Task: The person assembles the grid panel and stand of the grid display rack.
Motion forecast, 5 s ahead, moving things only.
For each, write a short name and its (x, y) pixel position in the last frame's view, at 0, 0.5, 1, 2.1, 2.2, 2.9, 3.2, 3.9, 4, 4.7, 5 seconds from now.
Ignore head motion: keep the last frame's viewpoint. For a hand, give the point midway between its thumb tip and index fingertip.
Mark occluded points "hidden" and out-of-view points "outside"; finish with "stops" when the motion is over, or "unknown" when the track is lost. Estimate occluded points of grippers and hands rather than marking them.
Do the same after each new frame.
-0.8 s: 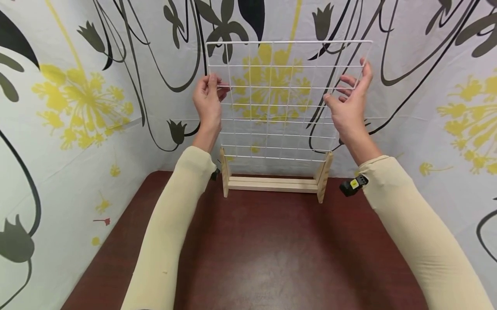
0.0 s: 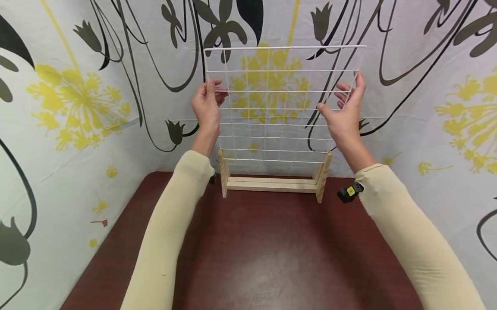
white wire grid panel: (278, 111) (280, 114) (279, 117) (277, 124) (277, 125) (276, 133) (275, 135) (275, 137) stops
left hand: (221, 80) (224, 81) (224, 85) (224, 97) (224, 98) (225, 108) (226, 110) (227, 114) (226, 114) (227, 118) (227, 120)
right hand: (343, 87) (342, 90) (341, 93) (337, 101) (337, 101) (333, 111) (333, 114) (331, 120) (331, 121) (329, 123) (328, 126)

